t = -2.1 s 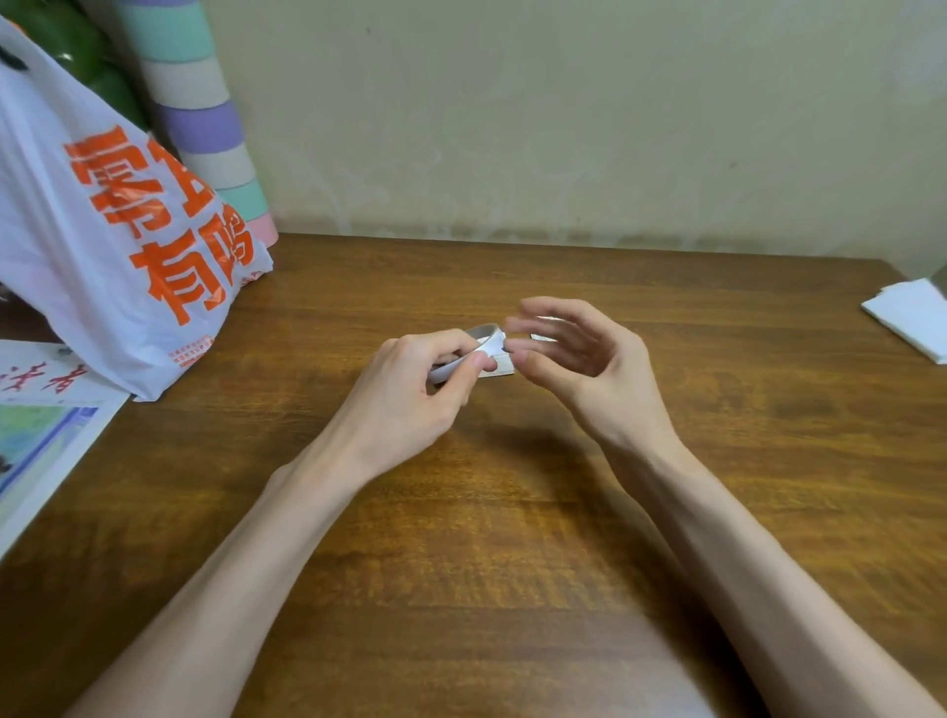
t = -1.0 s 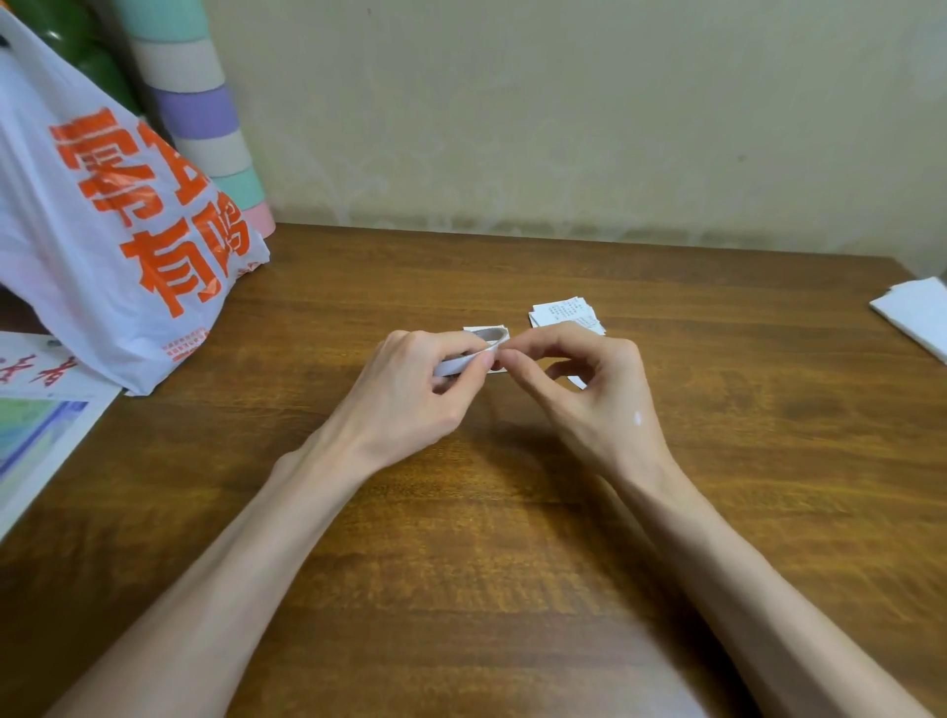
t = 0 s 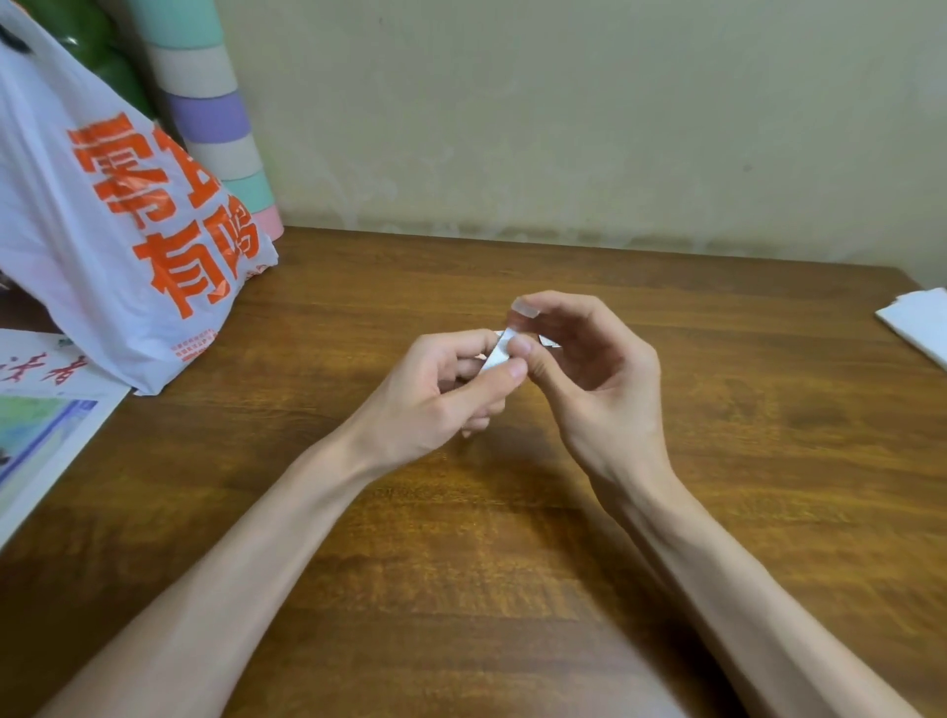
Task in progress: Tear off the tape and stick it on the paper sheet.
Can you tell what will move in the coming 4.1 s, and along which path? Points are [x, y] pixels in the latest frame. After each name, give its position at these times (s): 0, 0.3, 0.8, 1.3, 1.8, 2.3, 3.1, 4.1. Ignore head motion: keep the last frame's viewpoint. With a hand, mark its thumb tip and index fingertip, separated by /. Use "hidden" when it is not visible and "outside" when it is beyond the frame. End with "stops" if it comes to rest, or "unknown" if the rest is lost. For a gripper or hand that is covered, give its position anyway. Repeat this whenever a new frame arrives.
white tape roll: [494, 360] [495, 406] [406, 338] [391, 336] [381, 335] [380, 339] [418, 354] [417, 353]
small piece of tape: [525, 308] [510, 314] [526, 330] [501, 339] [489, 338] [488, 332] [514, 345] [514, 349]
left hand: [516, 363]/[524, 388] [538, 403]/[534, 456] [501, 335]/[504, 327] [495, 329]/[490, 334] [483, 331]/[479, 337] [481, 323]/[477, 334] [492, 350]/[508, 343] [501, 358]/[517, 351]
right hand: [518, 346]/[527, 313] [514, 359]/[509, 324] [541, 360]/[517, 335] [520, 378]/[497, 339] [517, 377]/[487, 331] [543, 352]/[530, 319] [520, 353]/[525, 357] [527, 366]/[521, 357]

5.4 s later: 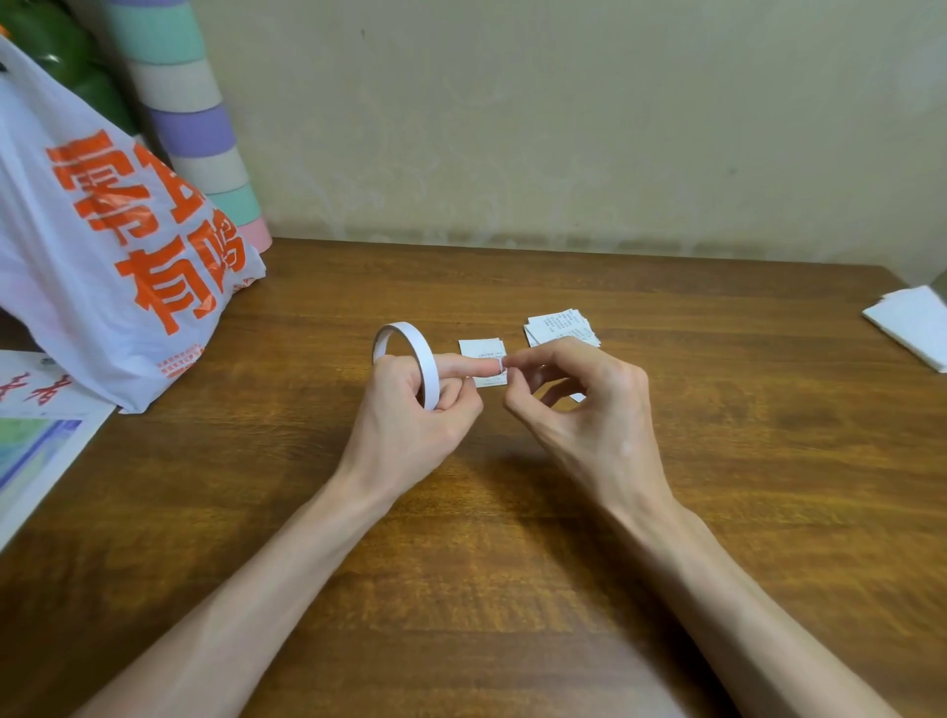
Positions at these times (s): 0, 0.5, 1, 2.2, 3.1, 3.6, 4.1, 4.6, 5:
left hand: [468, 376]/[499, 361] [472, 375]/[501, 357] [473, 378]/[504, 359] [480, 366]/[491, 365] [488, 367]/[499, 368] [484, 371]/[497, 365] [489, 366]/[490, 373] [481, 356]/[489, 369] [480, 373]/[501, 361]

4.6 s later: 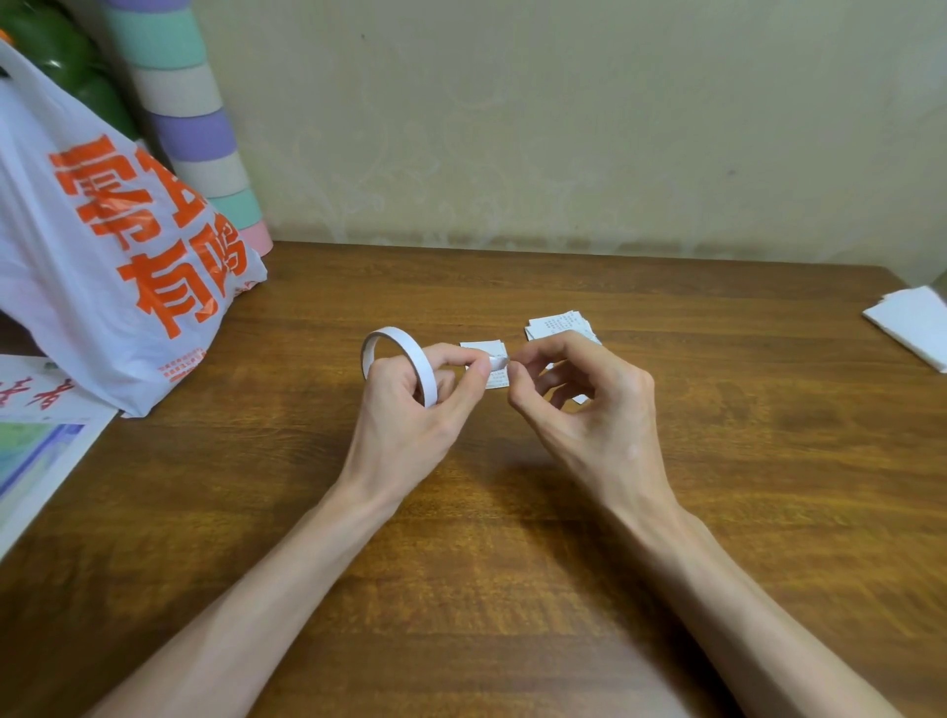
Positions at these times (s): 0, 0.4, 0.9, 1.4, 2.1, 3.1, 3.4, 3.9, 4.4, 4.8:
left hand: [483, 359]/[491, 372] [482, 376]/[503, 364] [480, 374]/[499, 364] [483, 380]/[504, 365] [497, 383]/[509, 372] [470, 377]/[497, 372] [474, 382]/[502, 365] [470, 385]/[498, 375] [470, 384]/[500, 364] [475, 388]/[512, 367]

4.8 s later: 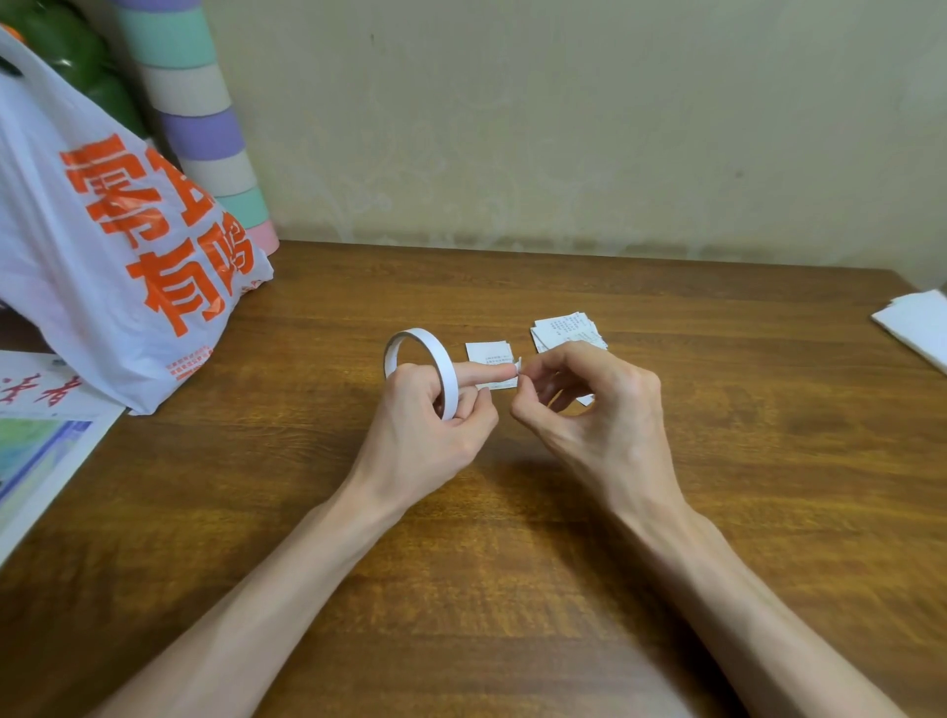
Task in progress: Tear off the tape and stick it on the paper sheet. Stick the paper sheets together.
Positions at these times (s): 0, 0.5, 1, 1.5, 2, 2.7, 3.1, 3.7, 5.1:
white tape roll: [420, 372] [413, 369] [409, 366] [409, 367] [405, 367] [403, 366] [381, 361] [377, 361] [412, 364]
small piece of tape: [516, 367] [514, 372] [508, 365] [514, 371] [502, 363] [501, 363] [470, 352] [452, 323] [498, 361]
white paper slip with faint print: [491, 364] [491, 364] [491, 364] [491, 364] [491, 364] [491, 364] [491, 364] [495, 357] [509, 428]
white tape backing scrap: hidden hidden hidden [527, 368] [577, 391] [582, 395] hidden hidden hidden
left hand: [481, 388]/[519, 368] [475, 378]/[510, 372] [476, 377]/[507, 362] [474, 375]/[512, 369] [468, 373]/[501, 363] [462, 375]/[495, 375] [442, 363]/[472, 351] [452, 355]/[445, 363] [467, 376]/[491, 368]
right hand: [528, 386]/[530, 383] [527, 391]/[532, 392] [518, 378]/[523, 367] [536, 379]/[545, 380] [586, 383]/[585, 371] [606, 368]/[601, 358] [514, 368]/[513, 351] [496, 363]/[493, 354] [526, 391]/[521, 369]

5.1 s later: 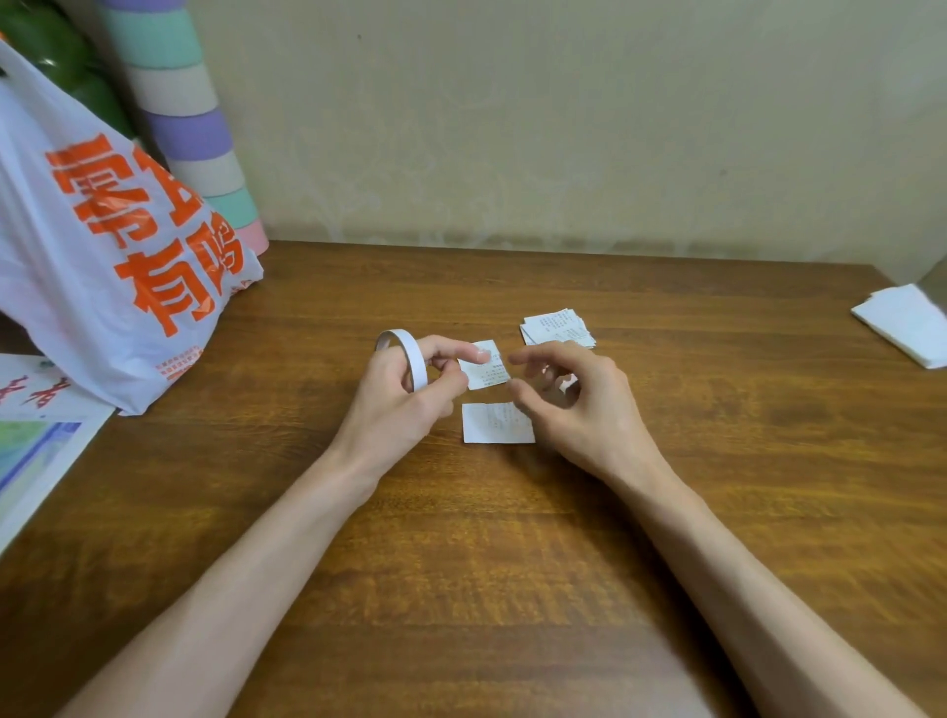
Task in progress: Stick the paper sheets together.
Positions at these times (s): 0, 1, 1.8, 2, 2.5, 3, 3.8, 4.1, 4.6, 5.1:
white tape roll: [402, 361] [411, 363] [422, 375] [424, 377] [397, 380] [398, 384] [405, 386] stops
small piece of tape: [487, 357] [499, 363] [505, 365] [504, 365] [508, 372] [503, 393] [496, 412] stops
left hand: [457, 372]/[480, 364] [466, 376]/[496, 370] [483, 387]/[509, 359] [484, 398]/[490, 400] [483, 406]/[481, 377] [489, 424]/[481, 398] [495, 433]/[490, 419] stops
right hand: [515, 386]/[510, 365] [517, 371]/[507, 375] [518, 363]/[517, 365] [517, 364]/[515, 364] [520, 368]/[516, 368] [516, 368]/[507, 405] [511, 391]/[505, 422] [511, 388]/[503, 420] [511, 394]/[509, 423] [515, 389]/[514, 416]

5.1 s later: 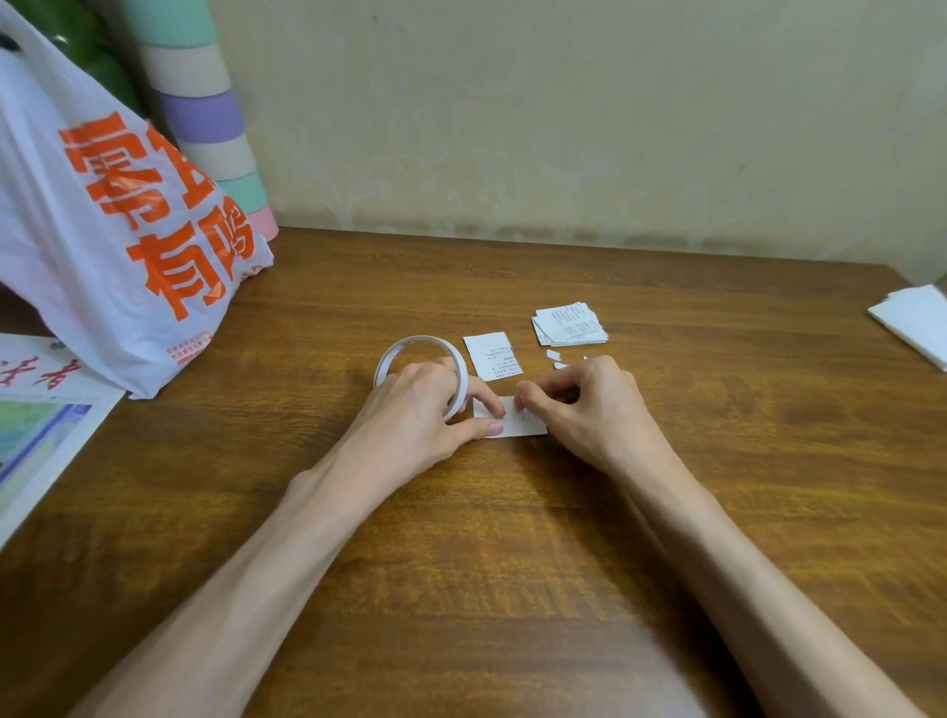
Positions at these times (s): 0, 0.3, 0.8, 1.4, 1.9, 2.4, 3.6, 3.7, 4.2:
white tape roll: [422, 378] [421, 378] [411, 374] [408, 375] [400, 372] [382, 357] [383, 353] [379, 360] [402, 367]
white paper slip with faint print: [511, 417] [510, 417] [510, 416] [507, 421] [503, 424] [503, 424] [502, 433] stops
white paper slip with dark text: [493, 355] [493, 355] [493, 355] [493, 355] [490, 355] [484, 361] [520, 370] [521, 388] [534, 400]
left hand: [507, 420]/[507, 407] [506, 420]/[507, 408] [503, 422]/[486, 397] [502, 427]/[486, 399] [496, 426]/[484, 398] [477, 378]/[459, 360] [485, 409]/[468, 392] [477, 439]/[460, 412] [493, 437]/[484, 405]
right hand: [528, 382]/[525, 409] [513, 392]/[522, 401] [523, 387]/[525, 392] [511, 381]/[519, 388] [490, 359]/[499, 340] [492, 349]/[492, 344] [534, 352]/[526, 365] [532, 368]/[530, 377] [548, 379]/[549, 385]

